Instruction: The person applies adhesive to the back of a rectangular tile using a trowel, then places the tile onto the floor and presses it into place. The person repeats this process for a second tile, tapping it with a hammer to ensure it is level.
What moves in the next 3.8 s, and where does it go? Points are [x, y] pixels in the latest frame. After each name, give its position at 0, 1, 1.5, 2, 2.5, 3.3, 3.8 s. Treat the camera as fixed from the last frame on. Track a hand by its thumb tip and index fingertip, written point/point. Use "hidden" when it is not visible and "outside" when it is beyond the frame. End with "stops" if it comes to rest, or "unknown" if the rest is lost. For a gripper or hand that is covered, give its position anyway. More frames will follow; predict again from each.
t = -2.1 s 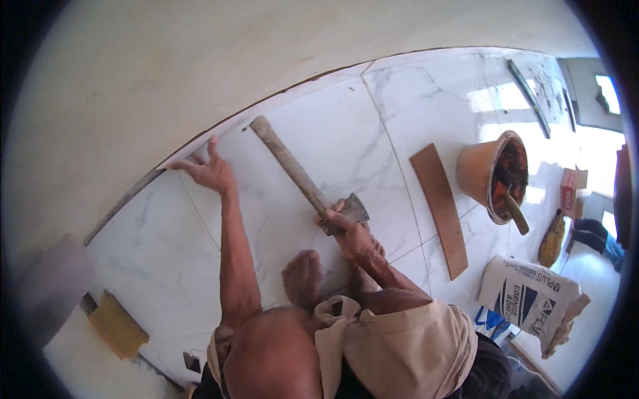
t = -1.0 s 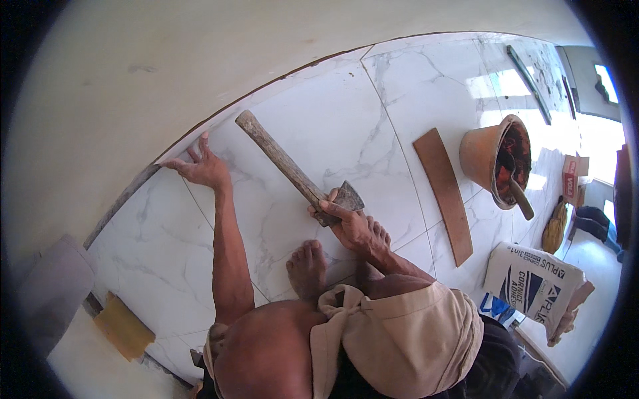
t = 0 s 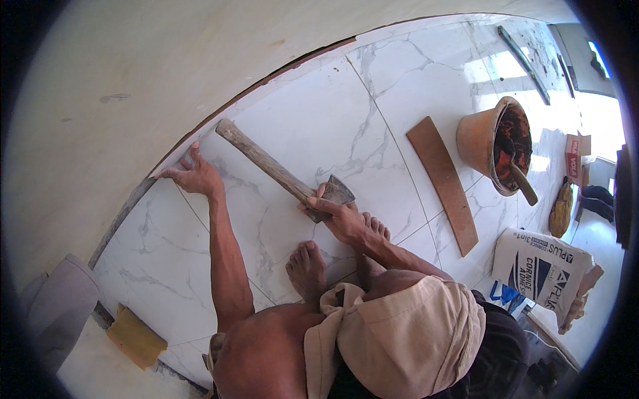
wooden-handled hatchet hammer: [287, 178] [315, 163] [351, 159] [425, 200] [426, 202] [429, 209] [431, 214]
long skirting tile with mortar on its back: [242, 102] [244, 101] [241, 100] [247, 99] [238, 104] [260, 111] [289, 120]
left hand: [197, 141]/[155, 175] [197, 140]/[158, 174] [194, 141]/[154, 174] [155, 169]/[151, 171] [154, 165]/[151, 172] [157, 192]/[161, 190] [170, 187]/[175, 176]
right hand: [313, 202]/[319, 198] [337, 186]/[344, 187] [370, 191]/[376, 188] [445, 219]/[443, 215] [359, 234]/[364, 221] [376, 58]/[355, 61] [391, 90]/[379, 90]

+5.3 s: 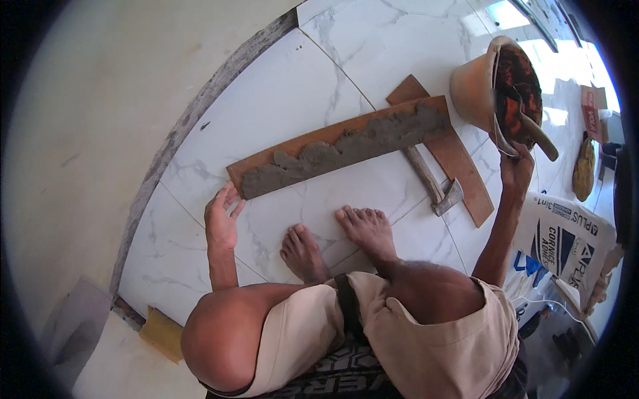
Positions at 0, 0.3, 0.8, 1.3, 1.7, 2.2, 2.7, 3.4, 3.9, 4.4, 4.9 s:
orange mortar bucket: [497, 96] [497, 95] [290, 179] [224, 272] [222, 274] [224, 268] [226, 267] [231, 260] [222, 256] [223, 250] [221, 249]
wooden-handled trowel: [529, 126] [529, 126] [529, 126] [529, 126] [260, 206] [267, 172] [263, 206] [269, 256] [420, 117] [441, 112] [442, 112]
left hand: [223, 187]/[231, 181] [213, 184]/[215, 178] [157, 288]/[183, 194] [190, 302]/[188, 290] [182, 290]/[186, 276] [177, 279]/[185, 262] [178, 278]/[183, 261] [180, 277]/[180, 267] [164, 276]/[158, 271] [166, 271]/[160, 266] [167, 272]/[161, 268]
right hand: [512, 141]/[509, 136] [521, 140]/[515, 131] [388, 188]/[370, 157] [263, 254]/[259, 248] [243, 256]/[216, 247] [260, 264]/[250, 249] [257, 280]/[273, 267] [278, 288]/[310, 279] [452, 180]/[453, 170] [465, 163]/[468, 157] [465, 165]/[468, 157]

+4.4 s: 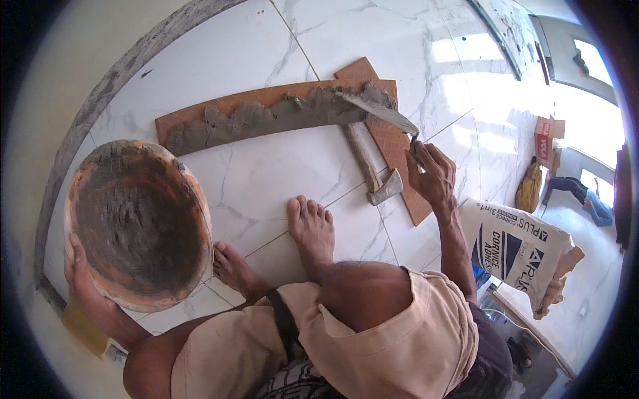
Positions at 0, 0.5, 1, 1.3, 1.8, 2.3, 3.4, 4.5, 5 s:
wooden-handled trowel: [387, 117] [388, 118] [378, 131] [380, 128] [399, 134] [400, 134] [336, 144] [381, 133] [399, 152]
left hand: [77, 237]/[74, 234] [79, 240]/[75, 236] [131, 246]/[120, 242] [196, 247]/[181, 244] [226, 248]/[214, 246] [228, 250]/[217, 247] [204, 249]/[191, 245] [92, 247]/[89, 243] [83, 237]/[83, 234]
right hand: [409, 152]/[413, 146] [408, 155]/[413, 146] [397, 166]/[400, 156] [398, 165]/[401, 155] [413, 171]/[417, 163] [400, 182]/[407, 174] [350, 177]/[335, 191] [389, 165]/[382, 182] [406, 184]/[397, 197]

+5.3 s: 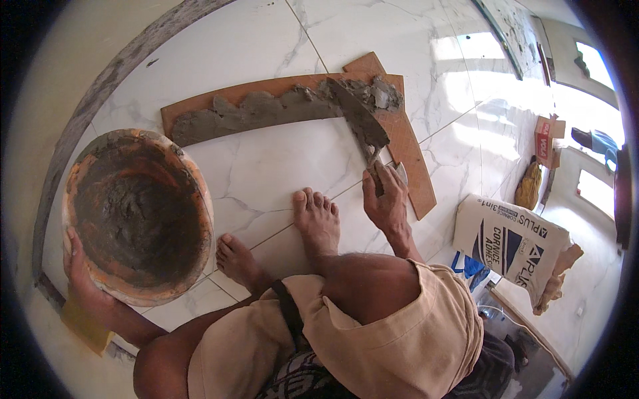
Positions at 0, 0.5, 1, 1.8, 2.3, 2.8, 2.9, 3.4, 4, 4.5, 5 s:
orange mortar bucket: [138, 216] [144, 217] [154, 207] [153, 209] [152, 212] [154, 213] [152, 205] [134, 244] [126, 250] stops
wooden-handled trowel: [363, 125] [369, 121] [161, 191] [150, 225] [159, 236] [156, 259] [161, 244] [316, 122] [324, 111] [325, 104] [275, 116]
left hand: [80, 224]/[81, 221] [78, 223]/[84, 221] [70, 217]/[84, 202] [72, 209]/[85, 202] [78, 220]/[90, 217] [80, 223]/[93, 219] [81, 224]/[88, 222] [81, 285]/[85, 278] [210, 140]/[231, 141] [203, 139]/[216, 134] [202, 130]/[227, 125]
right hand: [368, 174]/[374, 163] [365, 180]/[371, 167] [211, 202]/[216, 183] [198, 229]/[194, 227] [202, 248]/[205, 242] [195, 251]/[236, 253] [209, 237]/[255, 245] [364, 156]/[353, 168] [367, 152]/[354, 160] [354, 158]/[353, 153] [299, 159]/[307, 151]

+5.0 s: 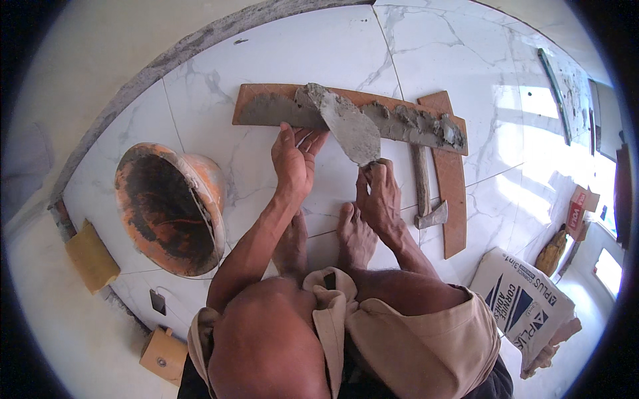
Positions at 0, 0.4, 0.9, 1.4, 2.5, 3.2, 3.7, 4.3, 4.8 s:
long skirting tile with mortar on its back: [354, 113] [350, 112] [354, 110] [359, 111] [352, 110] [323, 112] [309, 88] [337, 92] [307, 80]
wooden-handled trowel: [349, 130] [346, 133] [381, 172] [375, 156] [415, 178] [223, 132] [147, 197] [160, 198] [173, 217]
left hand: [280, 123]/[303, 124] [282, 121]/[306, 125] [283, 115]/[305, 118] [280, 122]/[302, 121] [288, 119]/[310, 122] [295, 117]/[319, 120] [314, 111]/[334, 116] [322, 107]/[334, 113] [321, 111]/[336, 115]
right hand: [361, 175]/[370, 170] [362, 176]/[368, 178] [389, 207]/[396, 204] [384, 193]/[387, 195] [429, 220]/[423, 238] [320, 162]/[299, 124] [172, 199]/[175, 199] [188, 218]/[186, 210] [188, 215]/[193, 201]

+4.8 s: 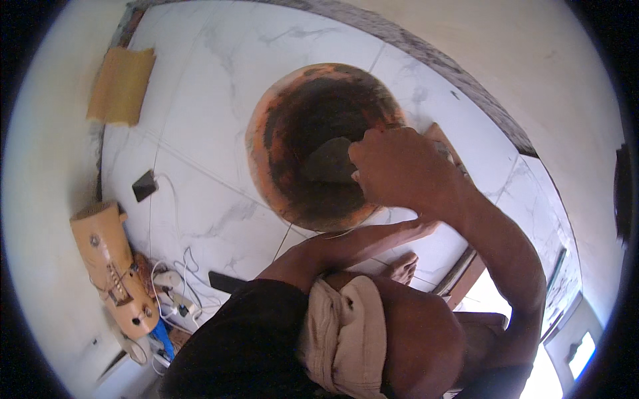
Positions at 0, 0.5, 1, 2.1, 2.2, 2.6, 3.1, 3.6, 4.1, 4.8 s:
long skirting tile with mortar on its back: [447, 152] [462, 199] [463, 192] [464, 195] [463, 195] [464, 196] stops
wooden-handled trowel: [332, 162] [475, 151] [457, 183] [459, 181] [452, 170] [450, 180] [467, 179] [446, 172] [481, 223] [447, 260]
left hand: [441, 180]/[443, 189] [434, 174]/[439, 188] [434, 172]/[441, 189] [439, 175]/[439, 185] [436, 174]/[437, 182] [436, 173]/[442, 185] [434, 172]/[440, 185] [434, 174]/[440, 183] [435, 170]/[436, 181] [432, 169]/[436, 184]
right hand: [358, 177]/[370, 171] [514, 196]/[511, 195] [468, 215]/[475, 208] [456, 231]/[466, 218] [452, 221]/[462, 207] [449, 233]/[456, 221] [458, 229]/[467, 217] [440, 228]/[448, 216] [457, 262]/[468, 254] [427, 290]/[439, 285]

